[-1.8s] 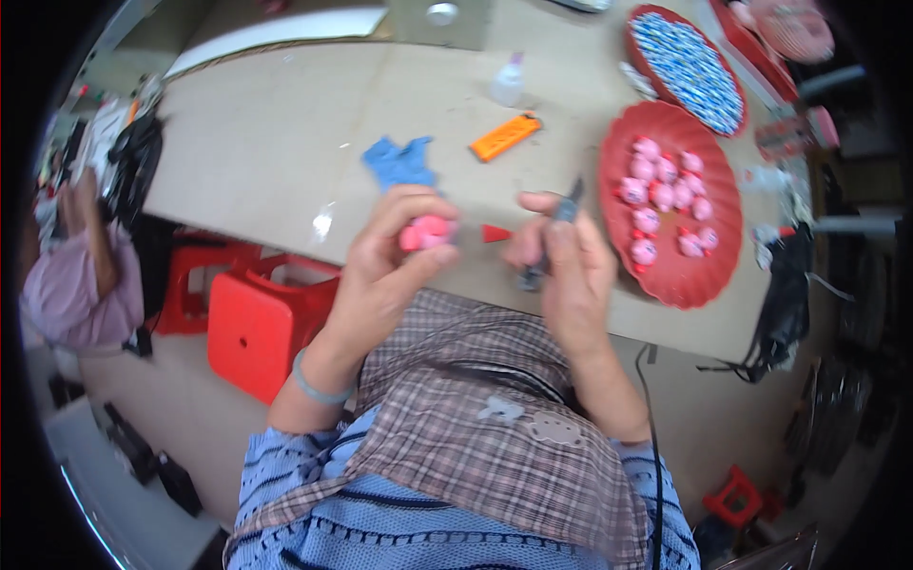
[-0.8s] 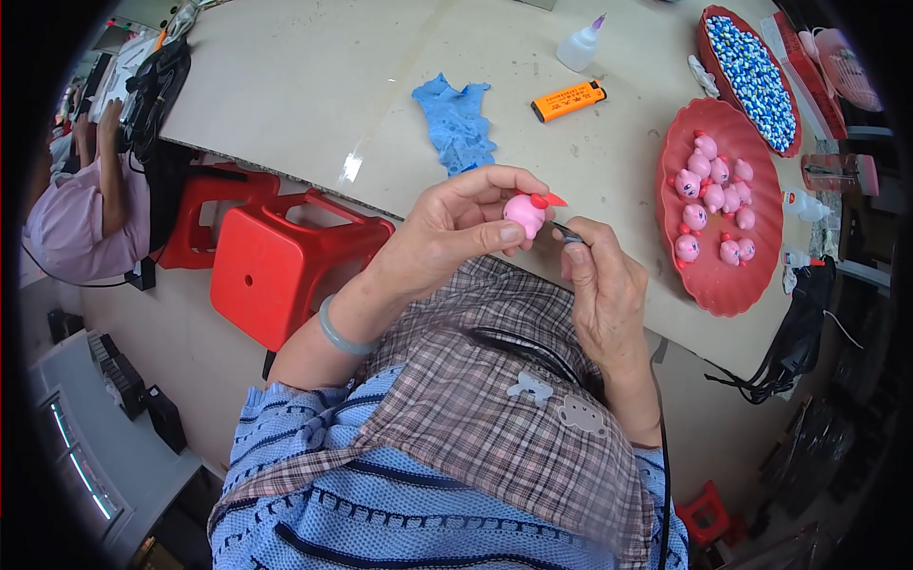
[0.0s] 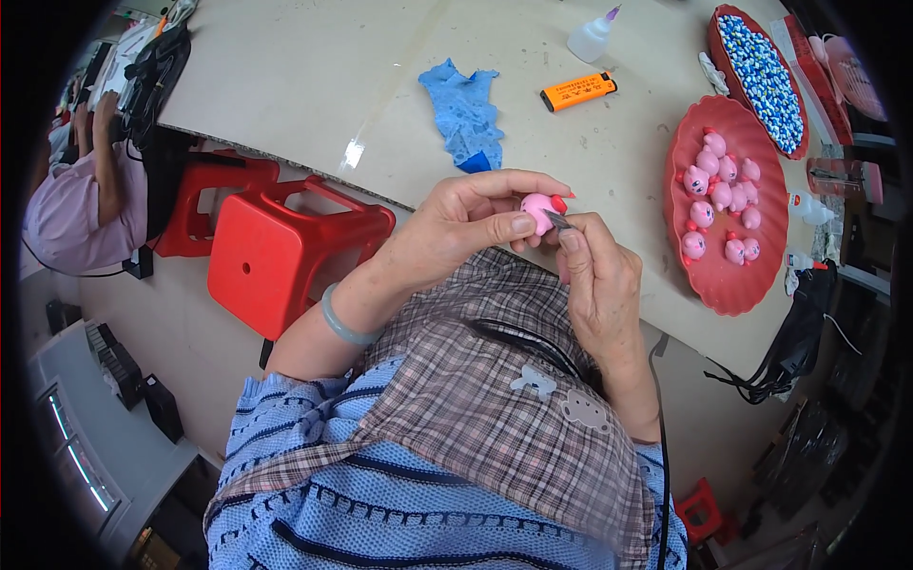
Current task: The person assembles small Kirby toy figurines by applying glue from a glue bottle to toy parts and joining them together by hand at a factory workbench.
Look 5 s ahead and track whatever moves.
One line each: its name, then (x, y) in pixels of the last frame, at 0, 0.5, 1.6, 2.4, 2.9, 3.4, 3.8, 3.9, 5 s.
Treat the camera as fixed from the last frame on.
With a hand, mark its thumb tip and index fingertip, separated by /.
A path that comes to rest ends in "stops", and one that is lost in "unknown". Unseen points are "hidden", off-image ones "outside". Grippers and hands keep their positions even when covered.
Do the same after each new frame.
grey utility knife: (565, 228) (562, 226) (562, 219) (572, 237) (564, 222) (566, 224) (594, 223) stops
left hand: (536, 224)/(561, 190) (536, 225)/(561, 191) (536, 217)/(562, 188) (537, 213)/(559, 185) (535, 215)/(560, 182) (538, 218)/(559, 184) (534, 211)/(558, 176) (530, 210)/(555, 173) (514, 181)/(554, 166)
right hand: (572, 225)/(555, 231) (561, 228)/(556, 228) (561, 223)/(560, 226) (580, 233)/(560, 260) (571, 222)/(565, 231) (569, 228)/(571, 228) (597, 221)/(581, 241) (602, 219)/(582, 238) (595, 221)/(575, 233)

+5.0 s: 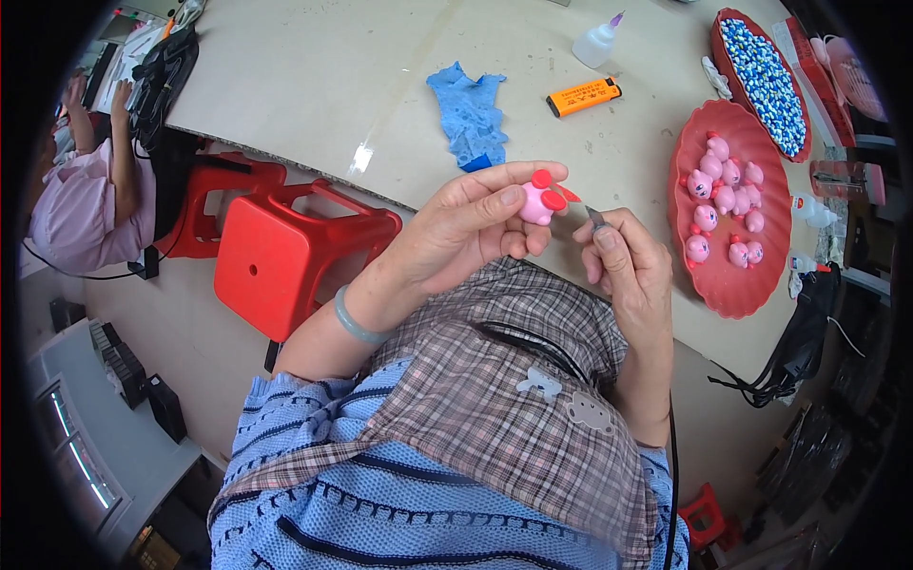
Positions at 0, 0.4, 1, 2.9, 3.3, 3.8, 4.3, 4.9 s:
pink Kirby figurine: (538, 201) (537, 202) (541, 210) (694, 195) stops
grey utility knife: (598, 222) (599, 220) (591, 226) (634, 236) (637, 259) (635, 238) (642, 221) (657, 202)
left hand: (521, 185)/(560, 170) (515, 173)/(557, 165) (520, 184)/(556, 176) (620, 222)/(622, 215) (563, 137)/(559, 144) (560, 156)/(550, 160) (588, 273)/(589, 249) (569, 222)/(566, 213)
right hand: (600, 225)/(581, 237) (602, 224)/(577, 239) (594, 229)/(572, 243) (631, 240)/(608, 241) (637, 244)/(609, 233) (648, 231)/(637, 182) (651, 221)/(642, 168) (646, 204)/(636, 171)

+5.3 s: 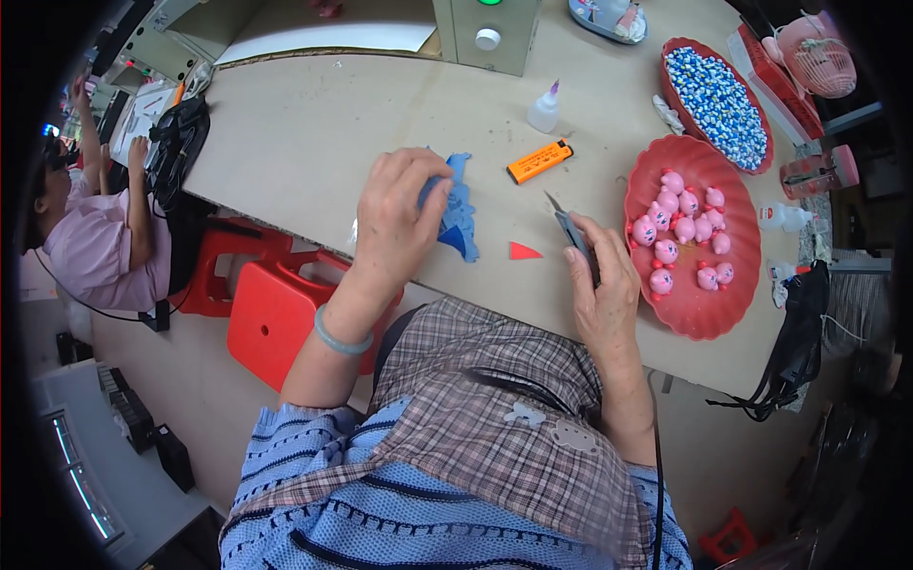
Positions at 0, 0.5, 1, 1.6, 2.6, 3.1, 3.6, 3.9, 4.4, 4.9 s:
grey utility knife: (576, 239) (546, 225) (548, 220) (553, 226) (547, 223) (544, 220) (553, 229) (558, 233) (588, 235) (557, 273)
orange lighter: (539, 161) (539, 161) (550, 158) (552, 165) (548, 222) (498, 190) (494, 206) (467, 199) (482, 218) (482, 253)
left hand: (445, 187)/(443, 175) (445, 192)/(446, 172) (525, 175)/(531, 161) (526, 178)/(535, 159) (529, 239)/(535, 212) (466, 192)/(464, 177) (497, 230)/(507, 184) (471, 214)/(487, 185) (478, 225)/(502, 207) (488, 267)/(512, 243)
right hand: (574, 249)/(579, 221) (557, 248)/(563, 222) (555, 254)/(557, 224) (566, 255)/(575, 228) (553, 232)/(566, 208) (506, 197)/(518, 176) (528, 215)/(534, 187) (576, 264)/(578, 229) (586, 259)/(593, 224) (567, 288)/(554, 241)

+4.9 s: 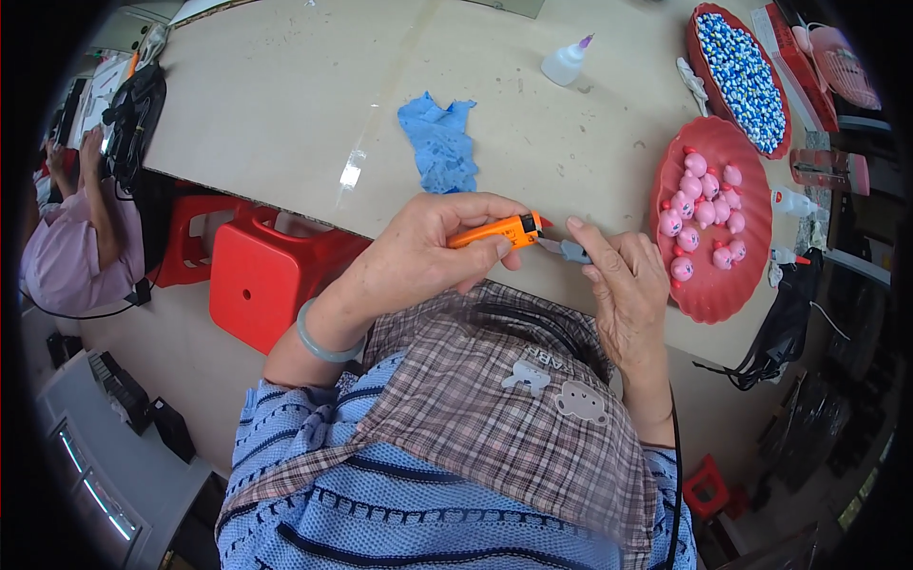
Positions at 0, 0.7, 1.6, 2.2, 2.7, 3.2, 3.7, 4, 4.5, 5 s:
grey utility knife: (575, 252) (573, 259) (556, 268) (539, 273) (543, 263) (544, 272) (542, 267) (543, 267) (564, 241) (540, 258)
orange lighter: (498, 232) (496, 243) (470, 256) (454, 258) (457, 255) (460, 264) (463, 259) (465, 261) (454, 307) (453, 266)
left hand: (504, 247)/(528, 217) (506, 257)/(530, 226) (472, 272)/(503, 242) (457, 270)/(484, 246) (462, 276)/(483, 259) (466, 279)/(484, 268) (471, 279)/(484, 263) (470, 281)/(480, 269) (455, 306)/(472, 296) (461, 276)/(476, 254)
right hand: (583, 265)/(576, 219) (588, 271)/(577, 229) (568, 278)/(560, 236) (551, 285)/(538, 242) (567, 267)/(556, 224) (545, 283)/(547, 238) (541, 282)/(546, 239) (541, 279)/(545, 239) (559, 264)/(566, 229) (543, 266)/(534, 246)

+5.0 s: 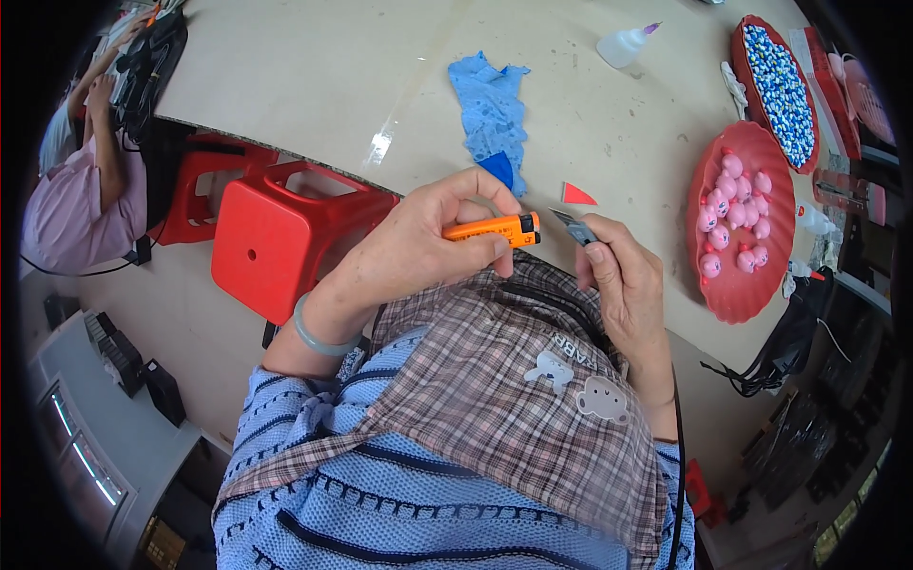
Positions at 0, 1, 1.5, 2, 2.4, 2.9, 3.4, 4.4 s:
grey utility knife: (582, 234) (580, 233) (573, 221) (570, 227) (578, 214) (573, 218) (580, 222) (652, 181)
orange lighter: (494, 231) (490, 205) (502, 214) (503, 211) (503, 207) (503, 208) (500, 186) (517, 182)
left hand: (502, 242)/(517, 221) (500, 209)/(519, 187) (504, 221)/(529, 203) (505, 213)/(530, 198) (503, 209)/(528, 194) (505, 213)/(528, 196) (501, 193)/(524, 176) (527, 191)/(541, 154)
right hand: (585, 242)/(576, 220) (584, 236)/(584, 227) (572, 226)/(577, 217) (571, 231)/(577, 220) (580, 219)/(582, 204) (573, 223)/(581, 209) (578, 227)/(579, 222) (651, 169)/(648, 139)

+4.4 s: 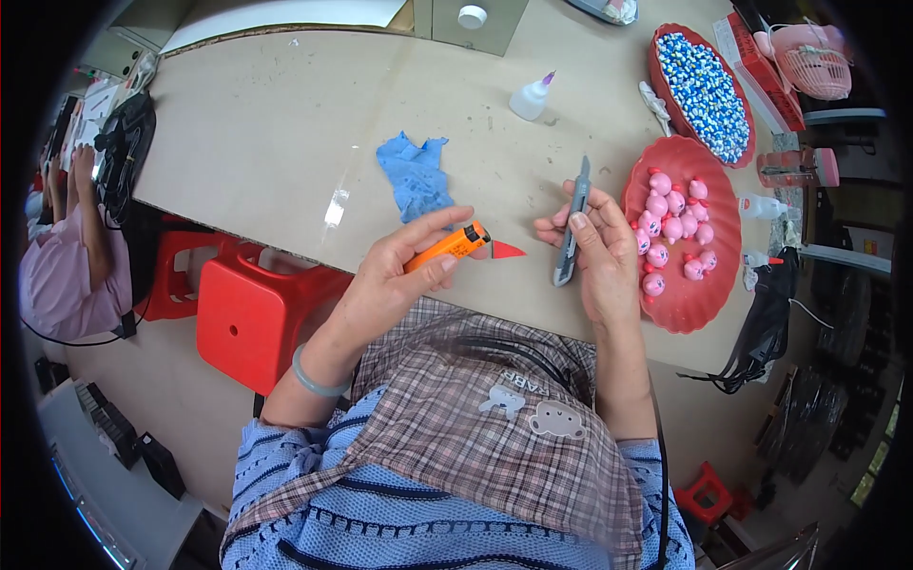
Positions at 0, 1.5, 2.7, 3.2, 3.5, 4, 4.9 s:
grey utility knife: (573, 224) (569, 159) stops
orange lighter: (449, 249) (501, 166) stops
left hand: (457, 257)/(468, 220) (366, 34)/(366, 8) outside outside outside outside outside
right hand: (573, 212)/(569, 183) (562, 213)/(554, 194) (551, 234)/(535, 228) (549, 230)/(533, 226) (546, 227)/(529, 227) (543, 224)/(527, 223) (542, 232)/(530, 232)

